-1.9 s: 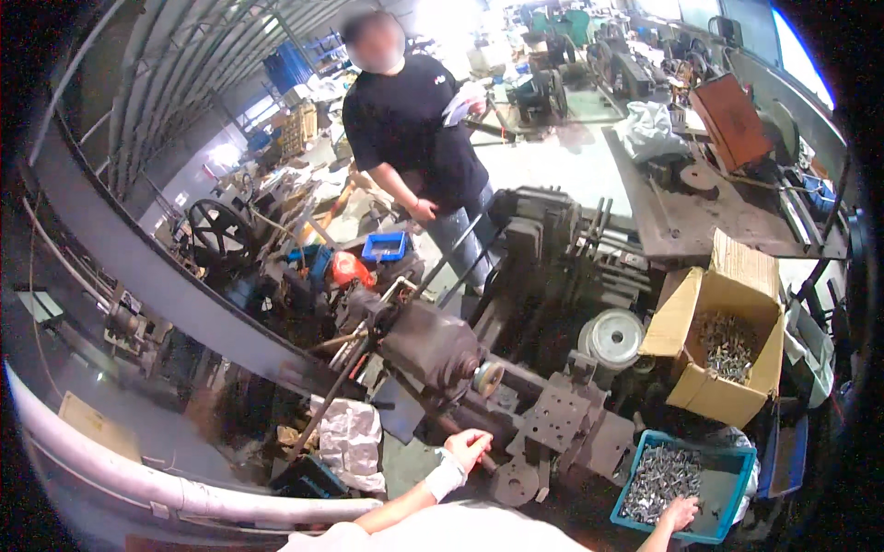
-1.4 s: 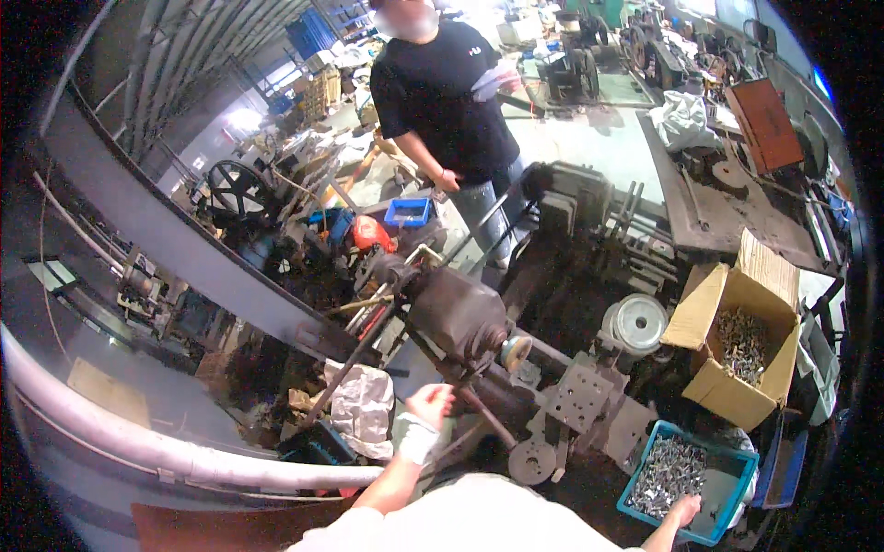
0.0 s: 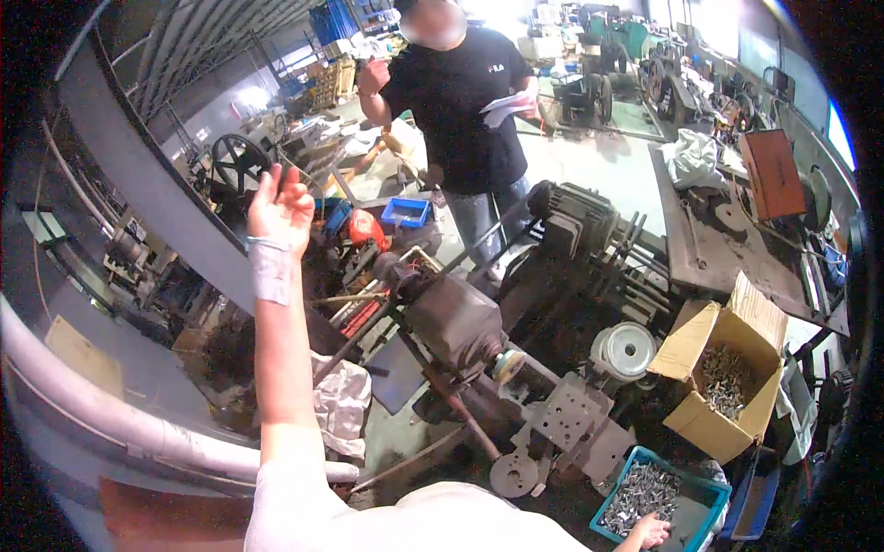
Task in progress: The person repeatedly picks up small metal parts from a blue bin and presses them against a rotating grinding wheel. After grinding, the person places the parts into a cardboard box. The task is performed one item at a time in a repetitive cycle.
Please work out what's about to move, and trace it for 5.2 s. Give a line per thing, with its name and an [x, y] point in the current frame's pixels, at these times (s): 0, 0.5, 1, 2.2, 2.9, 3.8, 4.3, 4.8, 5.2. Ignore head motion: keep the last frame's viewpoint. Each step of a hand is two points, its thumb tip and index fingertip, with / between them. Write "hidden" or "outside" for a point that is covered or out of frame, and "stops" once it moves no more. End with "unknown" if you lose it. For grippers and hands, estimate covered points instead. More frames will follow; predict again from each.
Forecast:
handful of small metal parts: hidden hidden hidden [674, 507] [659, 483] [455, 424] [465, 430] stops
left hand: [265, 175]/[280, 166] [396, 316]/[399, 303] [470, 388]/[475, 385] [491, 409]/[498, 411] [517, 417]/[530, 422] [486, 401]/[491, 413] [480, 401]/[485, 415] [476, 403]/[482, 412] [472, 399]/[483, 412]
right hand: [661, 512]/[670, 524] [658, 515]/[663, 523] [654, 520]/[657, 522] [684, 510]/[693, 500] [686, 469]/[674, 467] [445, 412]/[447, 400] [459, 420]/[460, 413] [476, 412]/[476, 412] [477, 407]/[476, 407]

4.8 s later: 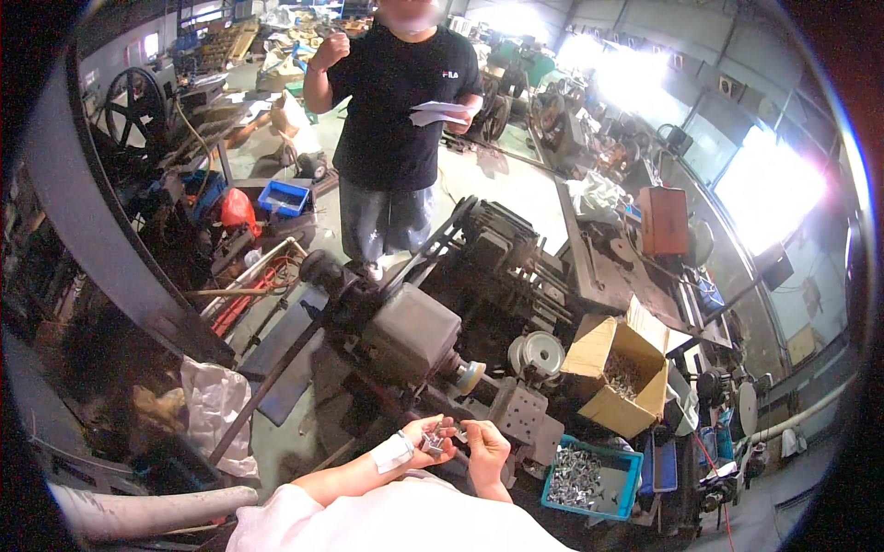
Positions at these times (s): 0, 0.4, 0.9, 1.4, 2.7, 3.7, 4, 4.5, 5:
handful of small metal parts: [434, 440] [432, 438] [429, 437] [433, 440] [422, 447] [434, 437] [430, 431] [447, 409] [450, 402]
left hand: [439, 417]/[448, 424] [432, 413]/[447, 424] [438, 418]/[451, 418] [433, 410]/[441, 424] [437, 425]/[443, 432] [451, 441]/[449, 442] [445, 436]/[446, 432] [460, 411]/[457, 416] [461, 403]/[459, 406]
right hand: [470, 426]/[466, 426] [468, 422]/[463, 421] [466, 420]/[459, 421] [466, 424]/[461, 425] [456, 422]/[452, 421] [461, 428]/[457, 430] [456, 427]/[455, 426] [469, 403]/[465, 405] [470, 395]/[468, 396]

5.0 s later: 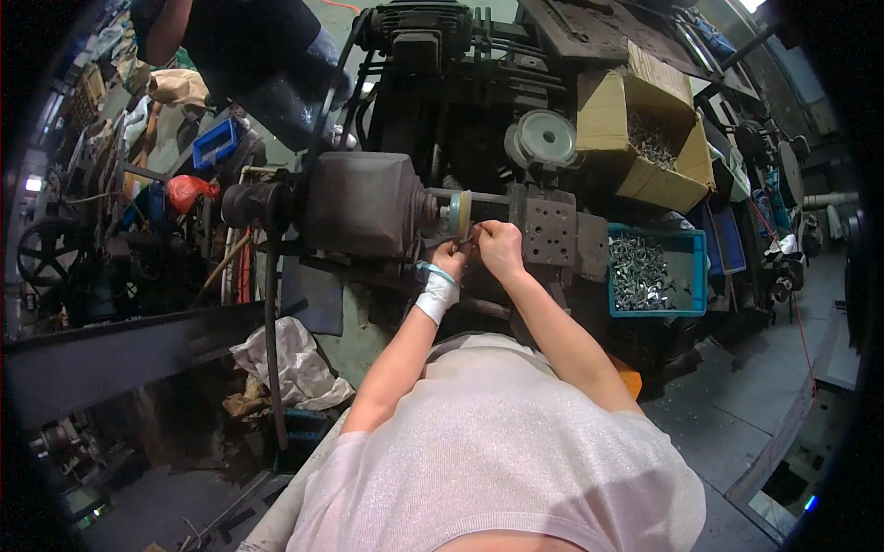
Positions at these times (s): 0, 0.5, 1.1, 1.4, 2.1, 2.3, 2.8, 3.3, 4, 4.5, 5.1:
handful of small metal parts: [457, 248] [457, 248] [458, 282] [456, 257] [455, 250] [457, 257] [463, 267] [458, 252] [458, 249] [459, 264] [456, 250]
left hand: [470, 244]/[471, 247] [468, 244]/[469, 247] [465, 252]/[469, 262] [472, 251]/[470, 258] [467, 247]/[465, 246] [474, 254]/[473, 255] [480, 270]/[475, 261] [467, 249]/[469, 255] [468, 248]/[469, 248] [471, 257]/[474, 261] [466, 244]/[469, 242]
right hand: [478, 228]/[476, 229] [477, 226]/[477, 226] [481, 241]/[477, 236] [479, 238]/[478, 236] [477, 230]/[474, 227] [484, 234]/[478, 236] [475, 255]/[475, 253] [476, 232]/[476, 234] [478, 231]/[477, 232] [479, 245]/[479, 242] [477, 228]/[475, 228]

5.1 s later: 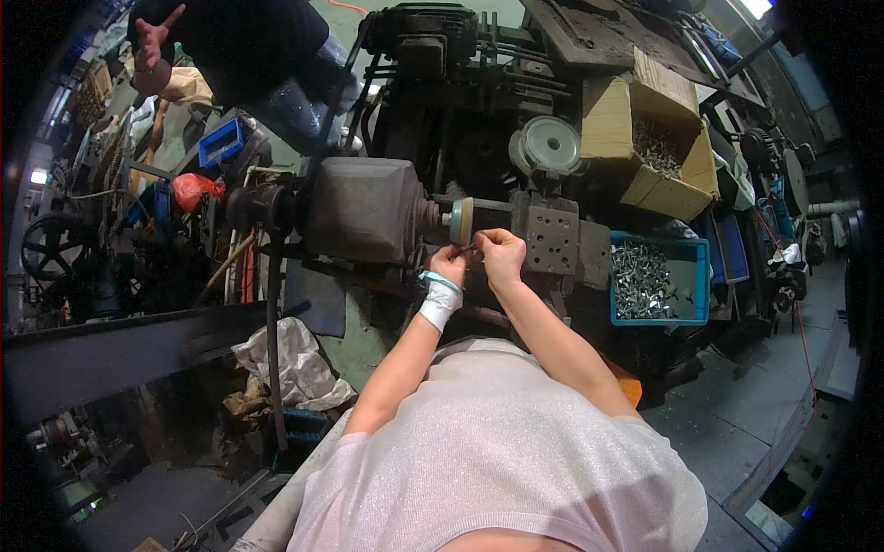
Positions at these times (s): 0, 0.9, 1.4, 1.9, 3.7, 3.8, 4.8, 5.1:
handful of small metal parts: [457, 257] [465, 285] [462, 269] [456, 259] [456, 255] [456, 255] [458, 293] [459, 282]
left hand: [468, 251]/[470, 248] [458, 253]/[472, 260] [470, 268]/[473, 263] [467, 258]/[467, 257] [466, 251]/[468, 251] [464, 250]/[467, 250] [452, 260]/[464, 264] [449, 258]/[463, 260]
right hand: [478, 235]/[477, 234] [469, 274]/[470, 272] [481, 262]/[481, 258] [476, 247]/[478, 245] [478, 240]/[478, 237] [478, 240]/[478, 237] [487, 262]/[488, 269] [458, 300]/[459, 284]

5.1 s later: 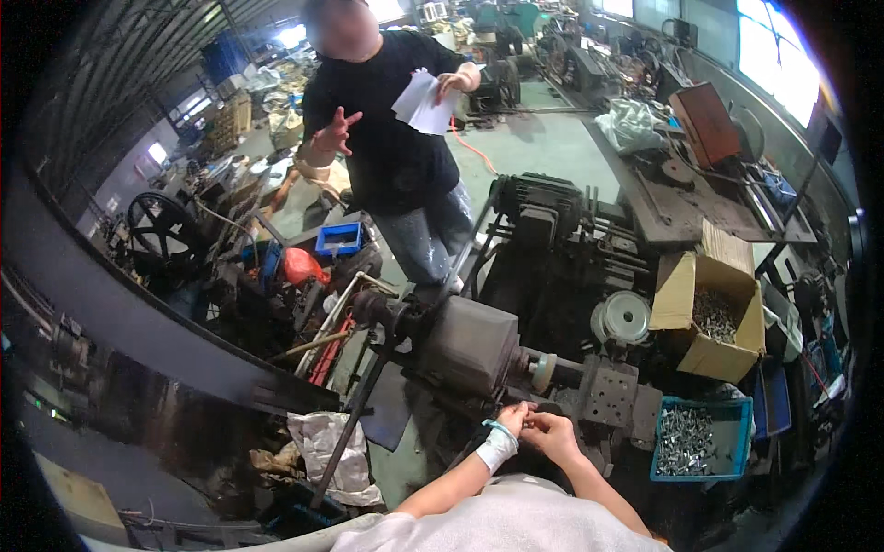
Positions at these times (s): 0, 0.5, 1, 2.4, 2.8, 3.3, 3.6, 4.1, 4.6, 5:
handful of small metal parts: [526, 421] [531, 424] [536, 426] [540, 431] [540, 429] [540, 430] [539, 426] [537, 423] [534, 407] [533, 398]
left hand: [524, 399]/[535, 404] [533, 402]/[544, 409] [540, 405]/[546, 416] [547, 418]/[549, 421] [547, 419]/[548, 420] [549, 422]/[549, 420] [547, 423]/[548, 421] [544, 422]/[544, 418] [544, 405]/[547, 403] [541, 395]/[542, 397]
right hand: [524, 432]/[528, 420] [531, 431]/[534, 425] [556, 410]/[554, 411] [559, 412]/[557, 413] [556, 414]/[555, 416] [557, 414]/[556, 416] [556, 413]/[555, 413] [553, 411]/[552, 410] [553, 396]/[552, 397] [553, 387]/[553, 386]

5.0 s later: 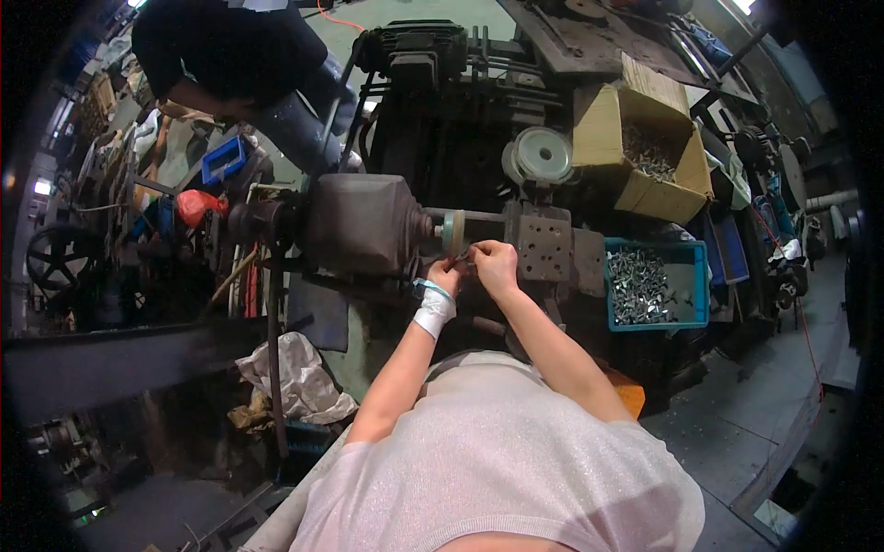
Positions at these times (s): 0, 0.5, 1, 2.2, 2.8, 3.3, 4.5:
handful of small metal parts: [454, 265] [453, 264] [456, 270] [454, 264] [448, 293] [450, 295] [455, 266]
left hand: [463, 261]/[465, 262] [458, 266]/[463, 260] [461, 266]/[465, 266] [461, 257]/[462, 257] [435, 261]/[458, 271] [436, 263]/[461, 270] [464, 258]/[465, 266]
right hand: [473, 249]/[473, 247] [472, 248]/[472, 247] [473, 255]/[472, 254] [471, 249]/[471, 246] [476, 267]/[471, 276] [464, 282]/[464, 284] [474, 250]/[471, 250]

